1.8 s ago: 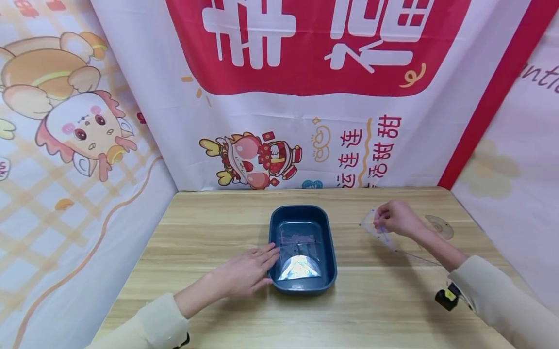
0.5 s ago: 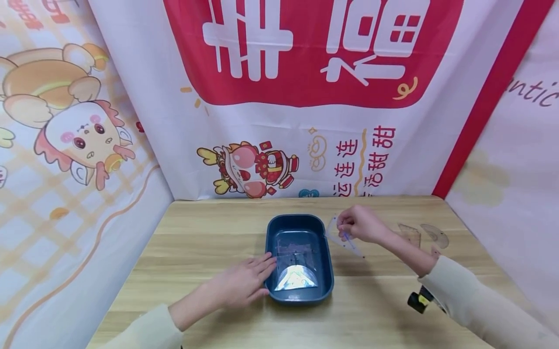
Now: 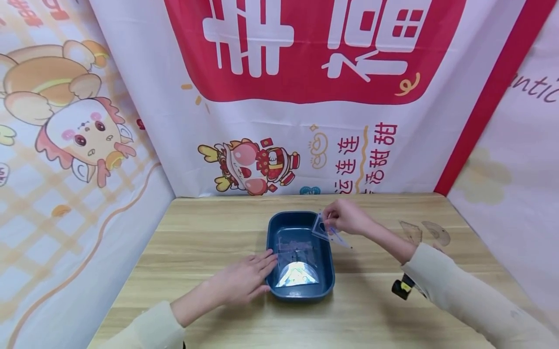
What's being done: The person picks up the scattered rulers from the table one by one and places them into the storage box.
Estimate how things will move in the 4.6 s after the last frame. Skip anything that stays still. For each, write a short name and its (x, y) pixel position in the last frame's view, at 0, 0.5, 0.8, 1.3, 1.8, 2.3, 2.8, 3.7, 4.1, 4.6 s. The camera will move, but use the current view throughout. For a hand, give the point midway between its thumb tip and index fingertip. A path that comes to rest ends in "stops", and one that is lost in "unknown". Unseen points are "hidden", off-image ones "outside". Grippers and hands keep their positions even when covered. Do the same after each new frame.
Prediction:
purple-tinted transparent set square: (327, 231) (317, 229) (312, 227) (305, 224) (299, 224) (296, 225) (293, 231) (295, 243) stops
right hand: (320, 224) (312, 222) (308, 218) (298, 217) (292, 216) (289, 219) (286, 222) (301, 212) (320, 212) (340, 217)

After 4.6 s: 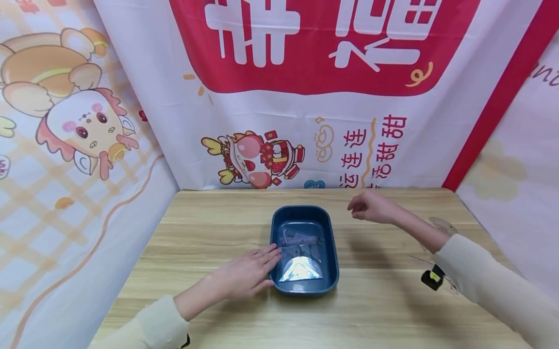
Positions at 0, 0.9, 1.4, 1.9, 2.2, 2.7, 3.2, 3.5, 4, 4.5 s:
clear colorless set square: (419, 227) (419, 227) (419, 227) (419, 228) (419, 229) (422, 230) (426, 233) (424, 232) (419, 226) (405, 226)
right hand: (346, 213) (388, 216) (405, 219) (413, 225) (413, 226) (413, 224) (415, 219) (414, 216) (410, 215) (397, 214)

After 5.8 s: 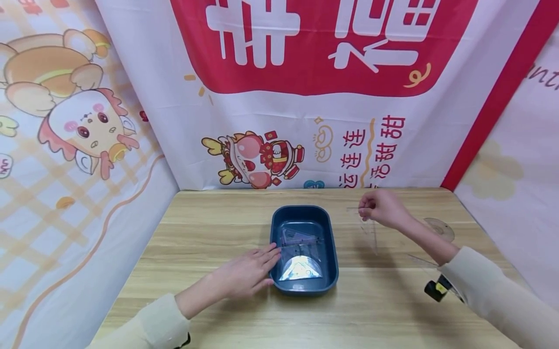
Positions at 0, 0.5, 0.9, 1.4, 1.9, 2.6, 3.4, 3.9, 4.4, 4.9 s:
clear colorless set square: (366, 222) (346, 221) (336, 217) (322, 219) (315, 219) (307, 225) (307, 239) stops
right hand: (355, 212) (337, 209) (326, 207) (313, 206) (306, 205) (301, 213) (311, 208) (336, 207) (361, 210) (386, 211)

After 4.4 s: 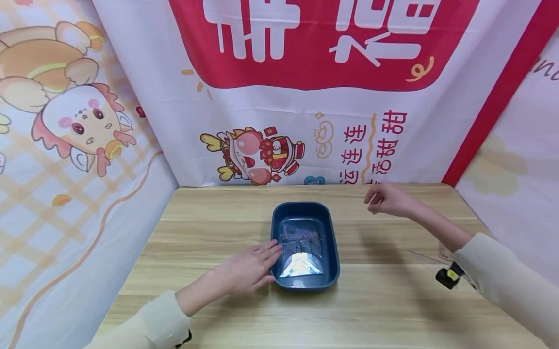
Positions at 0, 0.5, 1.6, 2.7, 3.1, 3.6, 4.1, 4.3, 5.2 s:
transparent semicircular protractor: hidden hidden (442, 224) (440, 222) (440, 221) (438, 222) (435, 222) (431, 222) (405, 221)
right hand: (363, 207) (388, 208) (433, 215) (435, 225) (435, 223) (432, 216) (424, 217) (421, 217) (395, 219)

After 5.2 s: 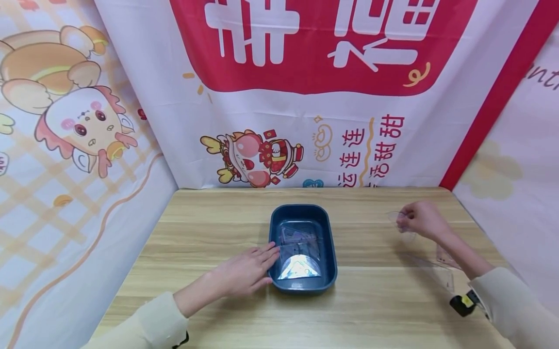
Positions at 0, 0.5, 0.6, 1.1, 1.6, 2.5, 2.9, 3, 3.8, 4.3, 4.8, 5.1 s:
transparent semicircular protractor: (402, 223) (386, 226) (382, 226) (365, 228) (344, 233) (313, 249) (303, 258) (301, 260) (301, 270) stops
right hand: (393, 222) (378, 223) (374, 224) (358, 228) (338, 234) (307, 248) (298, 257) (298, 259) (296, 272) (301, 261) (323, 251) (337, 248)

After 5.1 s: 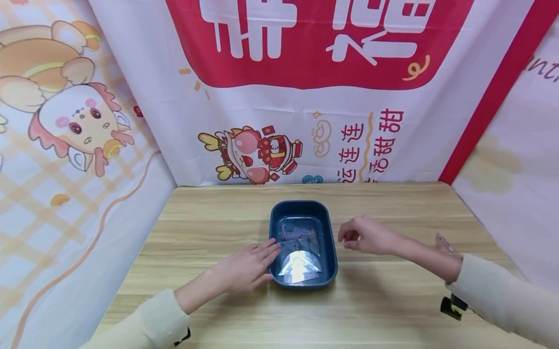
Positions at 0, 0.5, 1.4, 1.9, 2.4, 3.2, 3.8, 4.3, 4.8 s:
small pink transparent set square: (445, 245) (445, 245) (445, 245) (445, 245) (445, 246) (448, 243) (449, 243) (441, 239) (430, 233)
right hand: (337, 245) (360, 240) (399, 233) (424, 236) (438, 247) (437, 248) (438, 238) (433, 233) (419, 230)

